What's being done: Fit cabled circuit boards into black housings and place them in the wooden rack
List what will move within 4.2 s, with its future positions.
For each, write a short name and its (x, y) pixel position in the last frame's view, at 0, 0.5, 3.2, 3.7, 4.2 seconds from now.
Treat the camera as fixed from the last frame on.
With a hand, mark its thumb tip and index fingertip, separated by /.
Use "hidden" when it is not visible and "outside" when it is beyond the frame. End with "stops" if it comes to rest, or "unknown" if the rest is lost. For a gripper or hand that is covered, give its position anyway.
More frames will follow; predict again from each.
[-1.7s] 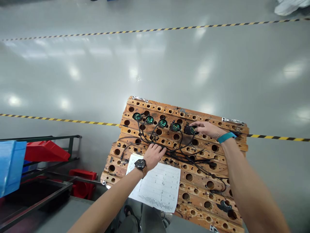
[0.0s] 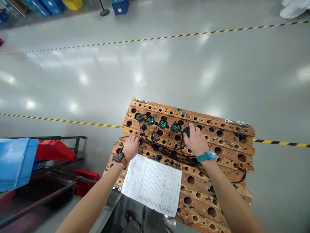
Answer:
left hand: (138, 141)/(140, 139) (154, 150)/(155, 147) unknown
right hand: (185, 132)/(189, 123) (195, 141)/(202, 133) (160, 135)/(170, 123) (122, 186)/(116, 178) outside

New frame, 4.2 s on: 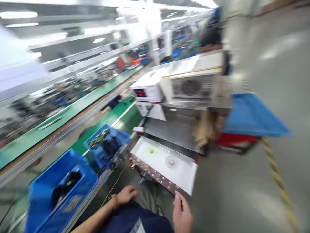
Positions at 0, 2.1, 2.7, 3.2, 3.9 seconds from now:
black cylindrical housing: hidden hidden (82, 176) (89, 178) (97, 180)
round green circuit board with metal core and black cable: hidden hidden (82, 172) (95, 175) (105, 171)
left hand: (136, 188)/(134, 191) (63, 163)/(67, 163) (82, 175)/(90, 169) (93, 178)/(96, 173) (94, 179)/(103, 175)
right hand: (175, 195)/(172, 191) (70, 149)/(75, 145) (81, 176)/(81, 169) (95, 178)/(95, 172) (104, 173)/(106, 167)

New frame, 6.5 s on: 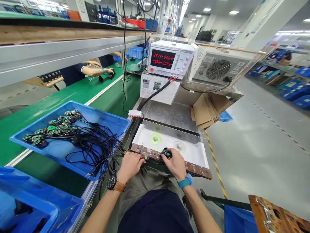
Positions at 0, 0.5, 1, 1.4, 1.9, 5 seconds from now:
black cylindrical housing: (166, 154) (156, 181) (153, 226) outside outside outside
round green circuit board with metal core and black cable: (167, 153) (162, 183) (154, 231) outside outside outside
left hand: (143, 158)/(140, 160) (156, 190)/(154, 176) outside/(153, 207) outside/(154, 218) outside/(156, 224) outside
right hand: (163, 154)/(165, 151) (159, 186)/(158, 178) (159, 227)/(152, 212) outside/(152, 216) outside/(149, 216) outside

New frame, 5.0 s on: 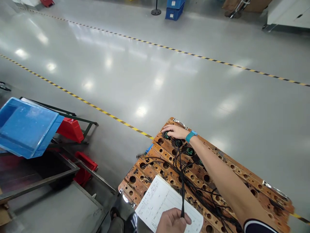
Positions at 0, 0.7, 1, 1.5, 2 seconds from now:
left hand: (186, 216)/(189, 222) (175, 190)/(174, 195) (166, 137)/(174, 134) (169, 137)/(170, 131) (173, 141)/(176, 133)
right hand: (167, 133)/(161, 131) (187, 197)/(184, 201) (196, 198)/(192, 188) (188, 192)/(194, 181) (189, 195)/(189, 190)

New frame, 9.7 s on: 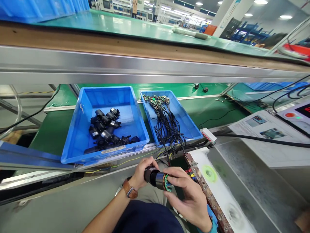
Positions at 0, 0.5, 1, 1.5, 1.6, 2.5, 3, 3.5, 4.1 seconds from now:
black cylindrical housing: (151, 175) (152, 176) (150, 164) (150, 148) (150, 149) (151, 167) (152, 170) (152, 171) (150, 169)
round green circuit board with metal core and black cable: (165, 182) (161, 181) (157, 163) (151, 148) (152, 148) (153, 171) (153, 174) (153, 174) (150, 171)
left hand: (155, 156)/(158, 170) (157, 158)/(159, 171) (145, 150)/(152, 157) (134, 149)/(135, 150) (134, 149)/(135, 150) (151, 171)/(150, 156) (152, 176)/(153, 160) (151, 176)/(155, 163) (148, 173)/(154, 161)
right hand: (166, 187)/(166, 181) (161, 188)/(160, 183) (152, 167)/(155, 163) (150, 149)/(150, 148) (148, 149)/(149, 148) (157, 169)/(154, 160) (157, 173)/(151, 163) (156, 176)/(149, 167) (154, 173)/(149, 162)

